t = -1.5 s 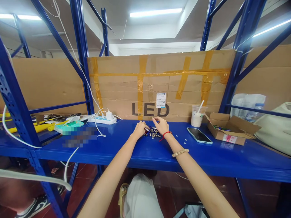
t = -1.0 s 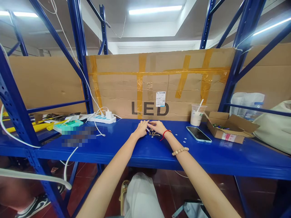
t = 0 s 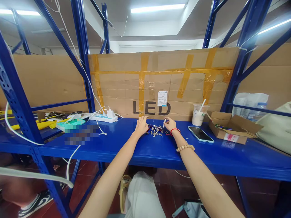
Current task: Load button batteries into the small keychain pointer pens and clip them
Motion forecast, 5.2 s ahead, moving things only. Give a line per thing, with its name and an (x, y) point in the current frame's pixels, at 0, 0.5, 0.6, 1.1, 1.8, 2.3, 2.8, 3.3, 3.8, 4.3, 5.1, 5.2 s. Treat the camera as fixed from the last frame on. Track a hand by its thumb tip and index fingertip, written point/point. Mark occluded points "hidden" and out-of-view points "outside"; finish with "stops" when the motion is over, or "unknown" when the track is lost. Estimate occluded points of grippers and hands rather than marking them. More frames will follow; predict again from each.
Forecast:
small metallic keychain pointer pen: (165, 122) (160, 120) (159, 120) (156, 117) (163, 114) (163, 113) (161, 113) (155, 117) (151, 124) (150, 124) (150, 126) (150, 127)
left hand: (145, 123)/(149, 118) (148, 122)/(151, 119) (151, 122)/(153, 120) (154, 118)/(153, 115) unknown
right hand: (164, 123)/(163, 120) (162, 119)/(162, 118) (160, 118)/(161, 118) (158, 116)/(156, 118) (165, 114)/(163, 116) (166, 113)/(164, 116) (162, 111)/(158, 114) (156, 115)/(153, 117) (162, 128)/(164, 127) (163, 130)/(164, 129) (160, 128)/(159, 126) (160, 128)/(159, 128)

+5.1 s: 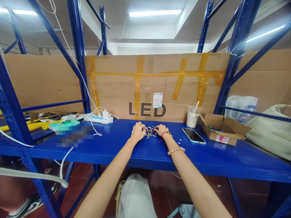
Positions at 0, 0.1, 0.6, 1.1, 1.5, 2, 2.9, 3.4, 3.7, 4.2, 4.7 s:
left hand: (144, 129)/(146, 131) (144, 129)/(146, 130) (143, 127)/(146, 130) (144, 125)/(147, 125) (144, 125)/(146, 126) (143, 125)/(146, 125) (143, 127)/(147, 126) (142, 126)/(148, 125) (143, 132)/(150, 131) (139, 127)/(143, 125) (141, 124)/(143, 125)
right hand: (155, 129)/(154, 128) (155, 129)/(154, 129) (156, 130)/(156, 129) (152, 125)/(152, 125) (146, 121)/(145, 120) (144, 125)/(144, 124) (156, 131)/(156, 130) (154, 126)/(155, 128) (150, 122)/(150, 126) (145, 130)/(145, 130) (144, 136)/(145, 136)

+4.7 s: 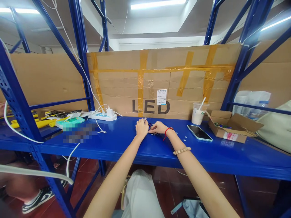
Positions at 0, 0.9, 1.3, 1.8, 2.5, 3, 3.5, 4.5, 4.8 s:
right hand: (148, 133)/(150, 133) (149, 120)/(148, 121) (148, 122)/(149, 123) (161, 125)/(162, 124) (160, 130)/(162, 128) (159, 123)/(157, 122) (148, 120)/(148, 117) (151, 131)/(154, 131) (153, 135)/(154, 133)

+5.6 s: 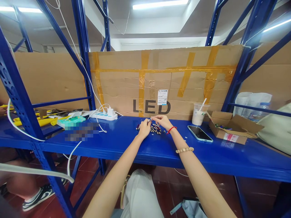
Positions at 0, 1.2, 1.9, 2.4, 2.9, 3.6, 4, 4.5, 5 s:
right hand: (151, 118)/(151, 120) (149, 122)/(149, 122) (159, 124)/(155, 124) (160, 125)/(158, 129) (159, 127)/(159, 125) (159, 120)/(159, 123) (155, 119)/(156, 119) (152, 118)/(152, 118) (152, 118)/(151, 118)

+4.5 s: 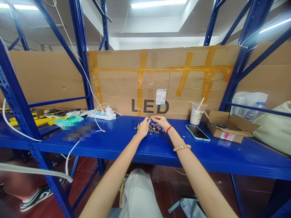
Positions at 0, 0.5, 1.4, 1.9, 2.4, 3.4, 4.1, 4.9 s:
right hand: (151, 118)/(150, 117) (150, 118)/(150, 118) (149, 123)/(150, 124) (149, 121)/(151, 126) (149, 120)/(150, 123) (149, 121)/(150, 123) (150, 121)/(150, 120) (150, 121)/(148, 121)

